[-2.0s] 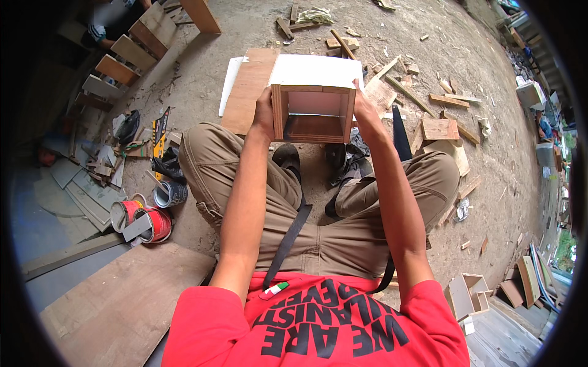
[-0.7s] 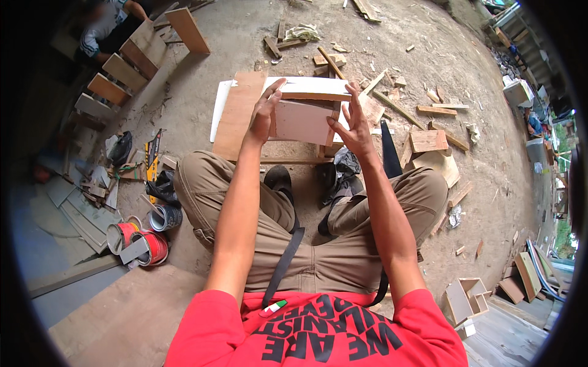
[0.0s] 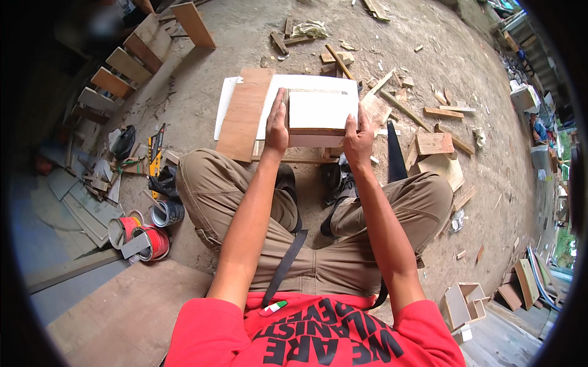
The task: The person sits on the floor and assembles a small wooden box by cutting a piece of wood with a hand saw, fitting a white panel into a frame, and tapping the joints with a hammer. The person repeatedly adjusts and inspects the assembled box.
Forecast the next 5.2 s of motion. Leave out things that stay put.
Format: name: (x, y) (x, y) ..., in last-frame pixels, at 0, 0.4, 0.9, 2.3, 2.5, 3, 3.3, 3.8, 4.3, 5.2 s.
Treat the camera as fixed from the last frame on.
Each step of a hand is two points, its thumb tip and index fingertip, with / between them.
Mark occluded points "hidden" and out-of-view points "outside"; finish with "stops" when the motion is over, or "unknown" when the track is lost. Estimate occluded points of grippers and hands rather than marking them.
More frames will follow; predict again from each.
left hand: (279, 105)/(283, 90) (283, 106)/(290, 90) (273, 98)/(276, 85) (281, 105)/(285, 87) (283, 104)/(285, 87) (283, 105)/(288, 88) (284, 104)/(292, 88) (285, 105)/(293, 88) (288, 103)/(290, 87) (333, 131)/(328, 92)
right hand: (350, 115)/(359, 103) (352, 115)/(359, 106) (354, 113)/(359, 104) (363, 109)/(362, 105) (363, 109)/(362, 106) (363, 109)/(360, 106) (364, 109)/(362, 105) (364, 109)/(361, 106) (360, 110)/(359, 103) (354, 112)/(353, 100)

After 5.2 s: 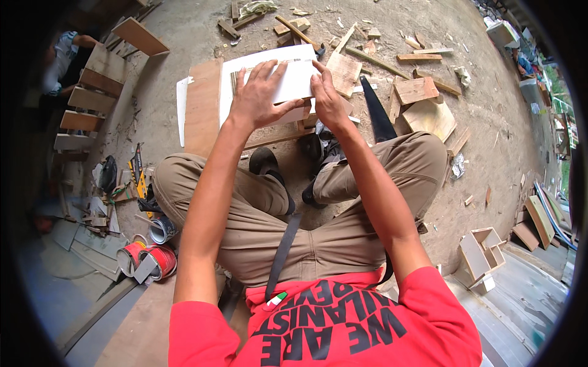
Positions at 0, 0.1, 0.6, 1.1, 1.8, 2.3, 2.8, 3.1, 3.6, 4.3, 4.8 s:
left hand: (298, 102)/(282, 63) (298, 102)/(284, 62) (291, 104)/(283, 64) (256, 74)/(251, 60) (226, 82)/(235, 75) (243, 85)/(237, 73) (242, 84)/(239, 75) (241, 84)/(241, 78) (239, 86)/(240, 78) (243, 86)/(241, 78) (244, 88)/(238, 76)
right hand: (315, 75)/(313, 63) (316, 76)/(312, 63) (313, 77)/(309, 65) (312, 76)/(310, 63) (319, 75)/(313, 61) (317, 76)/(313, 63) (306, 79)/(311, 67) (307, 78)/(310, 66) (307, 80)/(312, 66) (297, 85)/(315, 63) (290, 95)/(313, 60)

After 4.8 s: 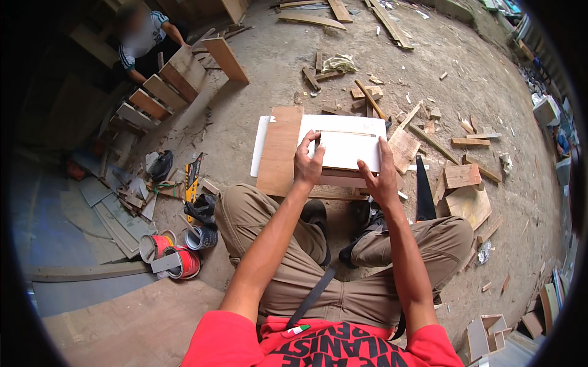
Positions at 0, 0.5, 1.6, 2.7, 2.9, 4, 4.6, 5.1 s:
left hand: (321, 146)/(317, 133) (337, 165)/(318, 131) (338, 171)/(320, 131) stops

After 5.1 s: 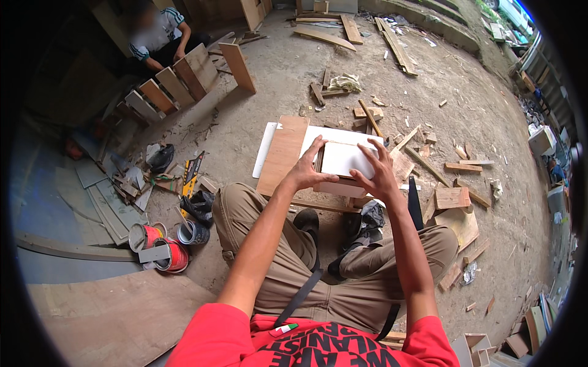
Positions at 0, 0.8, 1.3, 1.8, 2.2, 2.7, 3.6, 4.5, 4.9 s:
right hand: (353, 173)/(361, 146) (358, 165)/(372, 145) (358, 166)/(372, 145) (358, 166)/(372, 146) (358, 165)/(372, 145) (358, 164)/(371, 146) (360, 165)/(377, 144) (353, 182)/(358, 155) (354, 182)/(359, 155)

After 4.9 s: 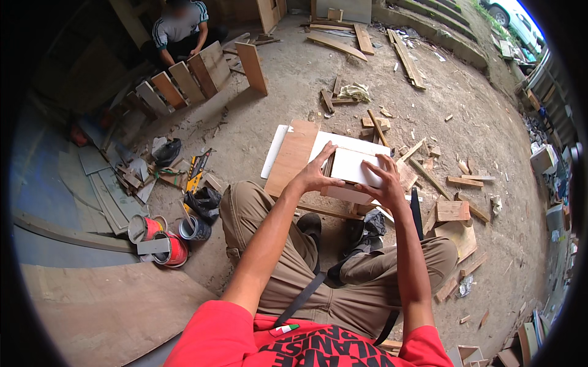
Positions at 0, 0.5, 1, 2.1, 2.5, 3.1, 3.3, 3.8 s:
right hand: (360, 189)/(366, 163) (359, 188)/(365, 163) (358, 187)/(365, 162) (363, 193)/(367, 161) (355, 190)/(360, 160) (355, 186)/(349, 163) stops

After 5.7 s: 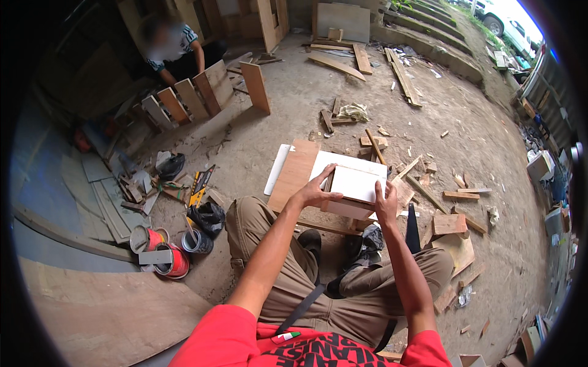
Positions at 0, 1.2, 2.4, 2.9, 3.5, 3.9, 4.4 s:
left hand: (342, 201)/(335, 165) (333, 181)/(330, 173) (353, 185)/(346, 153) (337, 204)/(329, 159) (337, 201)/(335, 163) (335, 201)/(332, 163) (333, 184)/(331, 159)

